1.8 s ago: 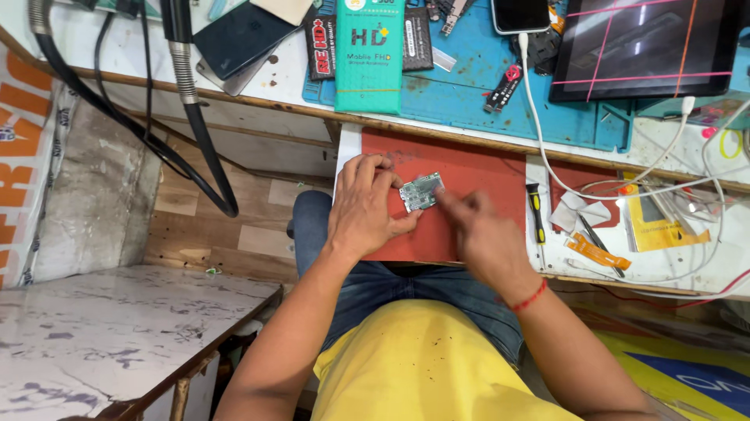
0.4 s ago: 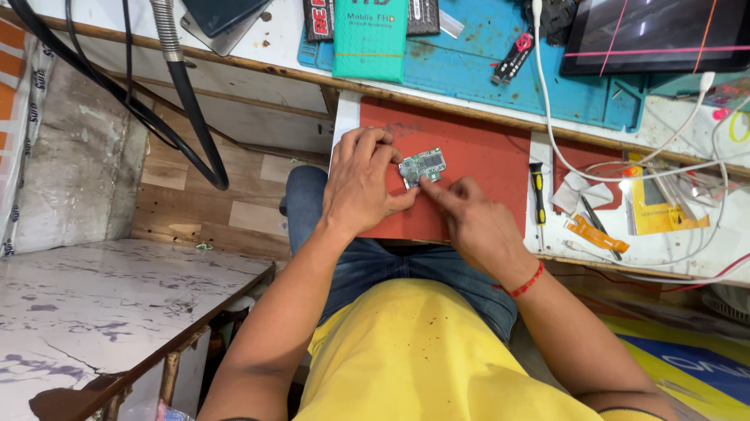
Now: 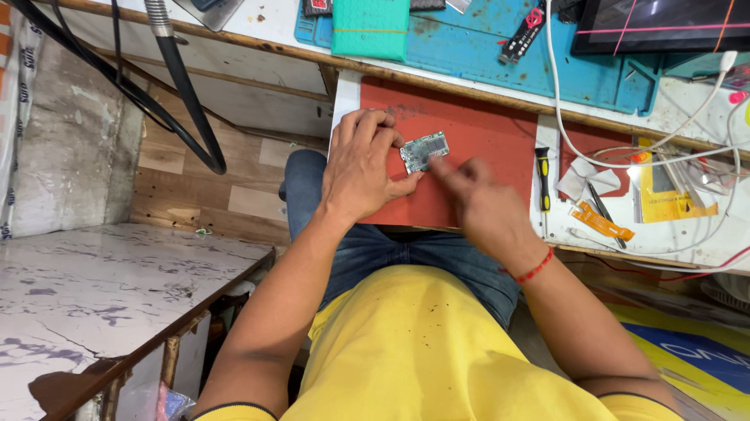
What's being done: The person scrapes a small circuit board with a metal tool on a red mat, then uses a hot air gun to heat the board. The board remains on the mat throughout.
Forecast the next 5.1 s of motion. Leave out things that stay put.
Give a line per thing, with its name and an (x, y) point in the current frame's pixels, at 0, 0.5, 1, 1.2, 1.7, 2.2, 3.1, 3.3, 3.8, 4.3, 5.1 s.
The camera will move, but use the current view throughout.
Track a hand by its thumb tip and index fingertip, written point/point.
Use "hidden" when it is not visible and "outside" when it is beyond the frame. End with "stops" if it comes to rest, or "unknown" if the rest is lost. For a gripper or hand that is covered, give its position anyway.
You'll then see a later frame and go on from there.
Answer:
purple toothbrush: (423, 156) (432, 133) (428, 164) (416, 166) (417, 162) (418, 163) (427, 150) (435, 141) (439, 143) (435, 137) (430, 149)

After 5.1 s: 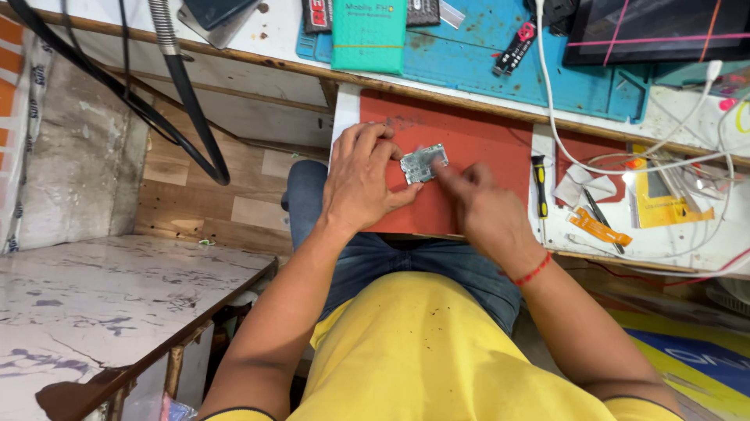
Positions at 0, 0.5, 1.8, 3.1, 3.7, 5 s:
purple toothbrush: (428, 159) (423, 160) (432, 147) (420, 173) (425, 173) (443, 158)
right hand: (457, 201)/(434, 169) (453, 192)/(432, 160) (463, 196)/(440, 164) (461, 208)/(429, 171) (461, 203)/(440, 171) (481, 208)/(455, 167)

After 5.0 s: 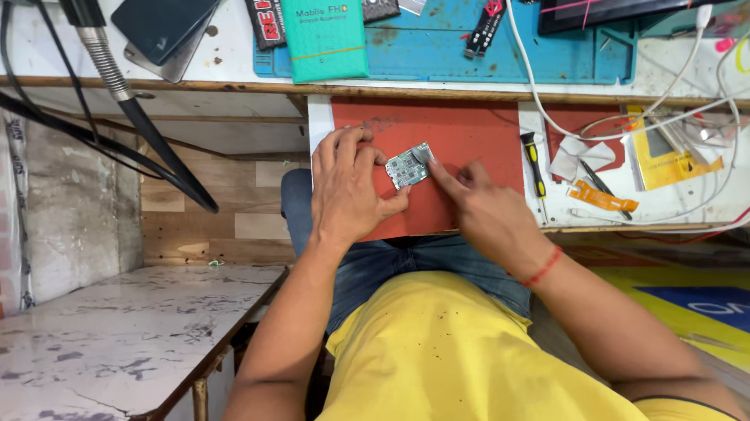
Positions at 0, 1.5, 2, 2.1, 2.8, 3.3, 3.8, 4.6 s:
purple toothbrush: (421, 156) (425, 165) (403, 176) (412, 151) (408, 163) (420, 147) (424, 138) (410, 169)
right hand: (468, 202)/(435, 163) (465, 193)/(437, 160) (448, 207)/(420, 175) (445, 200)/(422, 167) (447, 201)/(422, 168) (456, 188)/(441, 160) (453, 194)/(429, 161) (458, 209)/(422, 175)

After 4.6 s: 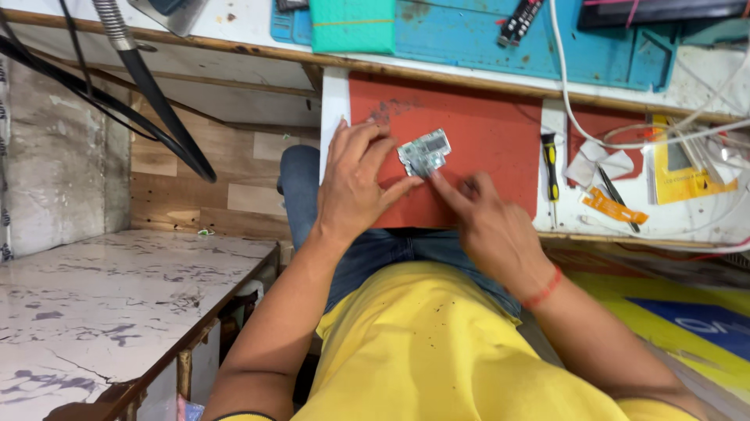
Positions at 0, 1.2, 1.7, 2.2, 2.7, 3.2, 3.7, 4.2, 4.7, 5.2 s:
purple toothbrush: (423, 166) (414, 170) (423, 167) (430, 147) (436, 144) (434, 143) (429, 153) (423, 162) (427, 152) (426, 139)
right hand: (468, 211)/(435, 173) (460, 205)/(432, 172) (468, 197)/(437, 160) (474, 196)/(445, 157) (470, 197)/(446, 160) (470, 190)/(445, 156) (475, 200)/(445, 166) (469, 195)/(441, 162) (471, 186)/(444, 152) (464, 182)/(438, 150)

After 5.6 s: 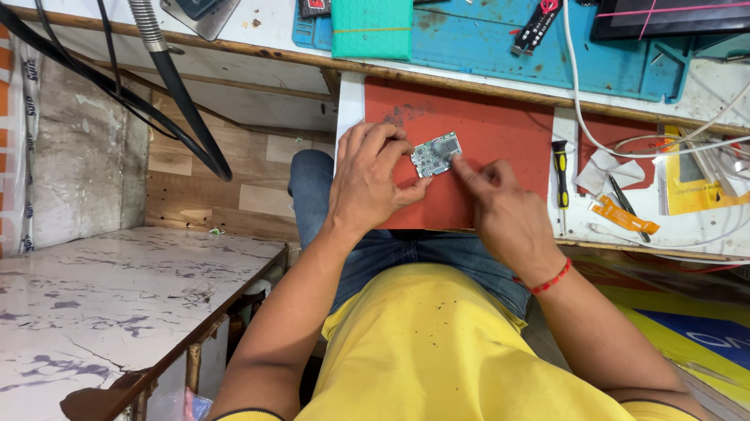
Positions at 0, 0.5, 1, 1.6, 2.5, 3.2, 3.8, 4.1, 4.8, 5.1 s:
purple toothbrush: (443, 151) (423, 168) (422, 164) (434, 153) (427, 171) (442, 142) (435, 149) (420, 169) (440, 135) (427, 162)
right hand: (479, 189)/(456, 152) (474, 198)/(442, 164) (471, 200)/(440, 163) (475, 191)/(447, 154) (478, 209)/(440, 167) (475, 193)/(452, 155) (464, 195)/(441, 160) (460, 200)/(436, 165) (471, 184)/(449, 148) (461, 191)/(440, 159)

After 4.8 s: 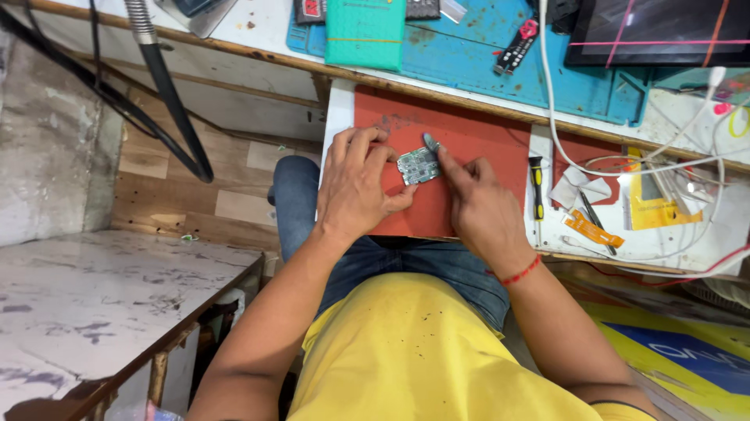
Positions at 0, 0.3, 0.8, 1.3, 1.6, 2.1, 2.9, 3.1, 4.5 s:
purple toothbrush: (430, 143) (416, 168) (415, 170) (410, 175) (492, 156) (506, 154) (511, 136) stops
black hot air gun with hose: (139, 19) (139, 19) (139, 19) (139, 19) (139, 19) (141, 26) (383, 208) (391, 189) (349, 203)
left hand: (409, 187)/(392, 157) (410, 188)/(392, 157) (408, 187)/(392, 158) (408, 190)/(393, 151) (384, 158)/(351, 122) outside (340, 228)/(302, 201) (368, 254)/(311, 245) (400, 186)/(387, 165)
right hand: (458, 191)/(438, 155) (448, 198)/(429, 166) (452, 200)/(428, 166) (452, 209)/(428, 176) (497, 179)/(501, 154) (488, 185)/(502, 162) (415, 231)/(431, 186) (411, 218)/(435, 181) (448, 169)/(427, 139)

